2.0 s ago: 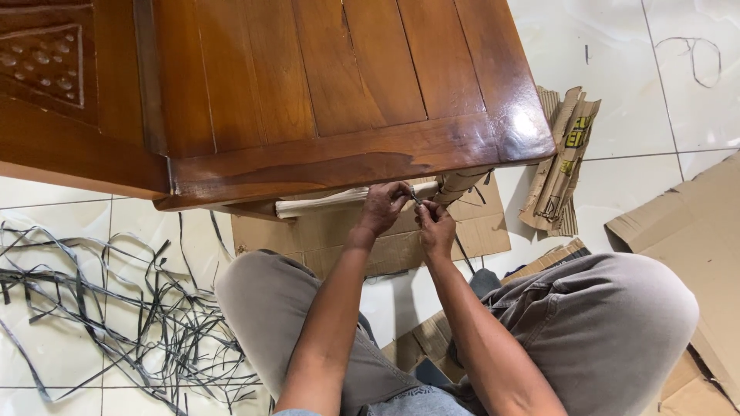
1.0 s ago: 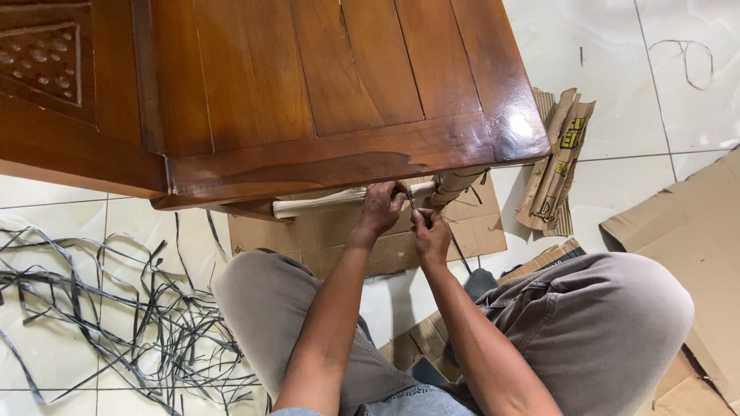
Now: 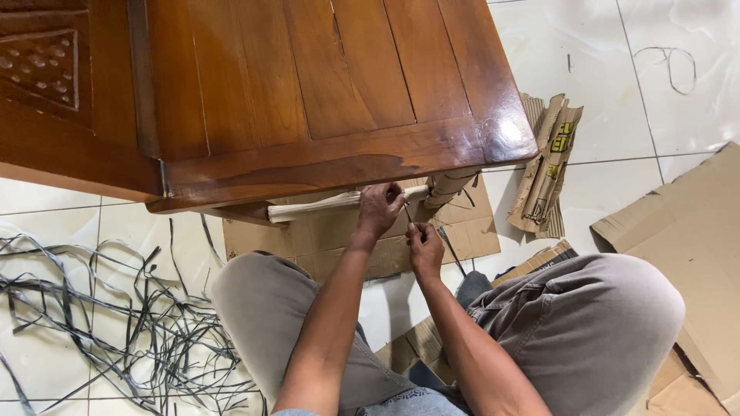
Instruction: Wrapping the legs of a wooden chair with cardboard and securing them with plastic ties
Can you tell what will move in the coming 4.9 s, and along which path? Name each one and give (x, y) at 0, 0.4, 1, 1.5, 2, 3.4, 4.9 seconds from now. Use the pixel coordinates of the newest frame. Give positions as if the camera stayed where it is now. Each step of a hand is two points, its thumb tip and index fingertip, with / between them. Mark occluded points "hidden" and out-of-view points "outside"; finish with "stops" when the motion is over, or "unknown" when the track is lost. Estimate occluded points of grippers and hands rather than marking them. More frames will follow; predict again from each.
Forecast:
black plastic tie: (405, 202) (404, 200) (398, 197) (388, 193) stops
left hand: (406, 198)/(400, 194) (406, 196)/(400, 192) (401, 193)/(395, 189) (387, 192)/(386, 193) (398, 226)/(397, 226) (277, 311)/(278, 305) (236, 348)/(234, 353)
right hand: (411, 224)/(411, 228) (413, 231)/(413, 234) (414, 235)/(413, 239) (414, 237)/(415, 242) (412, 241)/(411, 245) (293, 293)/(297, 293) (287, 298)/(289, 301)

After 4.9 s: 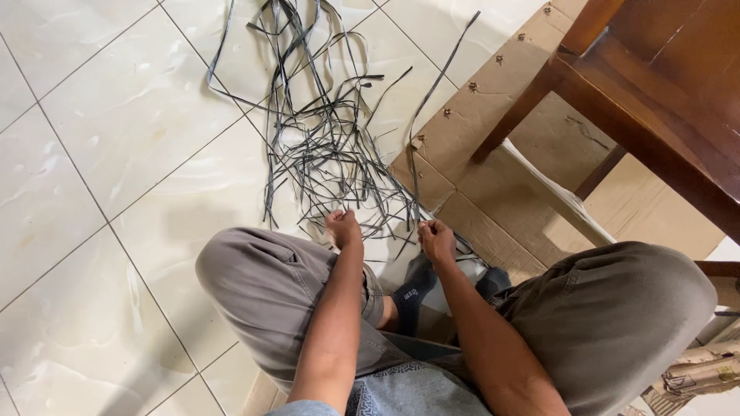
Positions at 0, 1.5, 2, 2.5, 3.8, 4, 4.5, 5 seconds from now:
black plastic tie: hidden hidden hidden hidden (390, 199) (408, 204) (400, 206) (435, 217)
left hand: (350, 211)/(342, 212) (371, 218)/(368, 213) (378, 219)/(375, 212) (380, 239)/(381, 228) (392, 199)/(391, 201) (397, 196)/(390, 191) (386, 189)/(375, 184) (384, 187)/(343, 177)
right hand: (422, 225)/(419, 228) (421, 225)/(419, 228) (421, 226)/(419, 229) (421, 227)/(420, 230) (428, 225)/(426, 227) (421, 215)/(420, 217) (408, 219)/(408, 221) (454, 215)/(454, 217)

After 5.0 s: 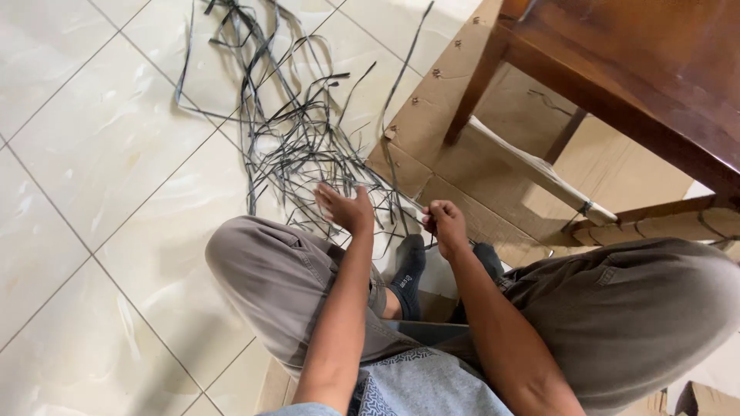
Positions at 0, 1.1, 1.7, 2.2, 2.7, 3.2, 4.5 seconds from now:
black plastic tie: (414, 208) (535, 234) (592, 265) (655, 266) (673, 265) (718, 273) (563, 234)
left hand: (360, 187)/(318, 184) (553, 212)/(562, 202) (530, 205)/(552, 189) (527, 204)/(529, 186) (539, 207)/(536, 192) (552, 220)/(547, 205) (557, 224)/(554, 222)
right hand: (432, 203)/(433, 205) (527, 239)/(530, 234) (585, 269)/(594, 268) (654, 246)/(688, 259) (673, 249)/(683, 253) (709, 246)/(711, 254) (572, 238)/(576, 233)

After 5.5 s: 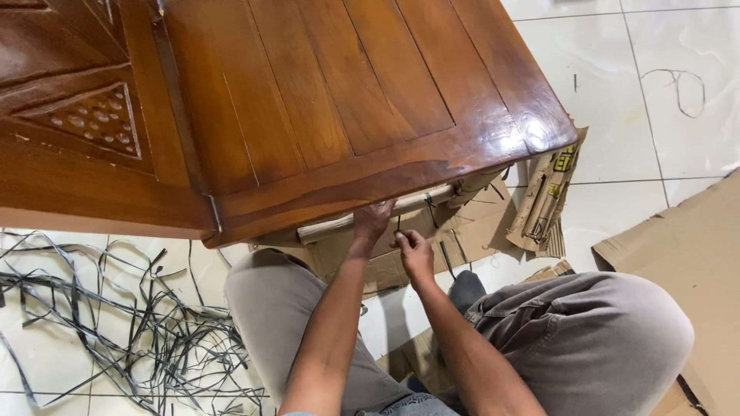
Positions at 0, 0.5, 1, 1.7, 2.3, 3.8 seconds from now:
black plastic tie: (398, 224) (391, 210) (398, 208) (397, 215) (400, 231) (400, 226)
left hand: (386, 202)/(391, 203) (391, 206)/(390, 204) (392, 213)/(394, 209) (386, 207)/(389, 214) (388, 223)/(391, 231) (388, 213)/(389, 209)
right hand: (397, 235)/(394, 235) (397, 218)/(395, 223) (401, 200)/(406, 203) (425, 211)/(415, 228) (393, 237)/(392, 232) (404, 240)/(400, 241)

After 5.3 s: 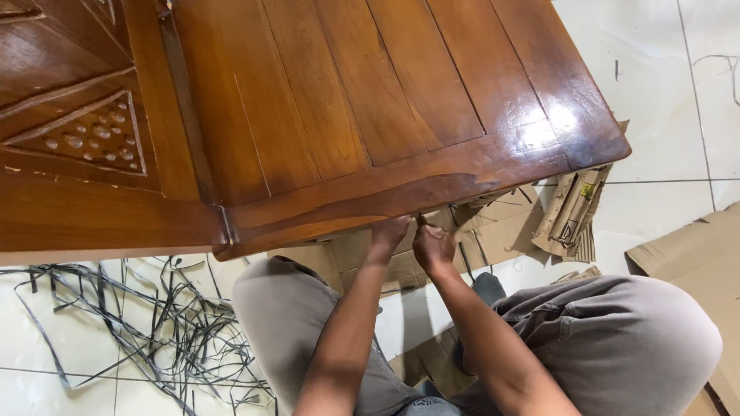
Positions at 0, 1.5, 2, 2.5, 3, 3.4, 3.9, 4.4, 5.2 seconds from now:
black plastic tie: (416, 218) (410, 203) (419, 204) (415, 204) stops
left hand: (408, 207)/(410, 212) (412, 208)/(401, 212) (418, 208)/(405, 216) (409, 213)/(407, 215) (406, 198)/(400, 208) (423, 202)/(405, 220) (406, 198)/(398, 205) (402, 194)/(401, 205) (409, 199)/(397, 214)
right hand: (421, 233)/(422, 240) (411, 214)/(409, 212) (421, 208)/(431, 204) (419, 209)/(417, 208) (419, 208)/(414, 208) (418, 205)/(418, 204) (422, 212)/(421, 212) stops

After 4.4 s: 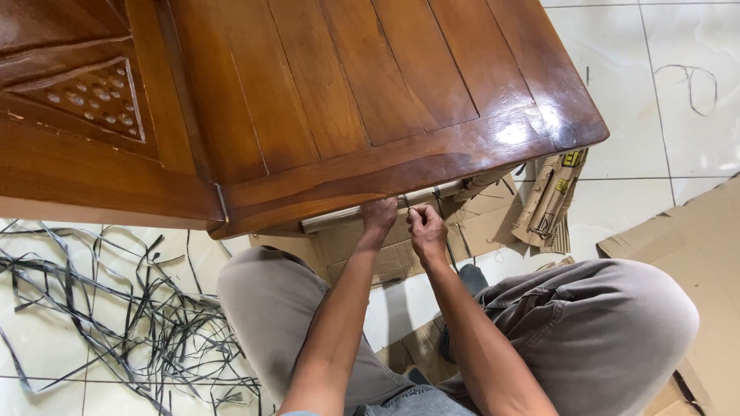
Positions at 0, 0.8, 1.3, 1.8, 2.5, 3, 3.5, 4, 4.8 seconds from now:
left hand: (394, 194)/(392, 205) (401, 197)/(389, 212) (406, 208)/(395, 209) (401, 205)/(398, 200) (402, 205)/(386, 222) (396, 208)/(397, 204) (409, 198)/(390, 216) (403, 205)/(385, 220) (395, 208)/(399, 205)

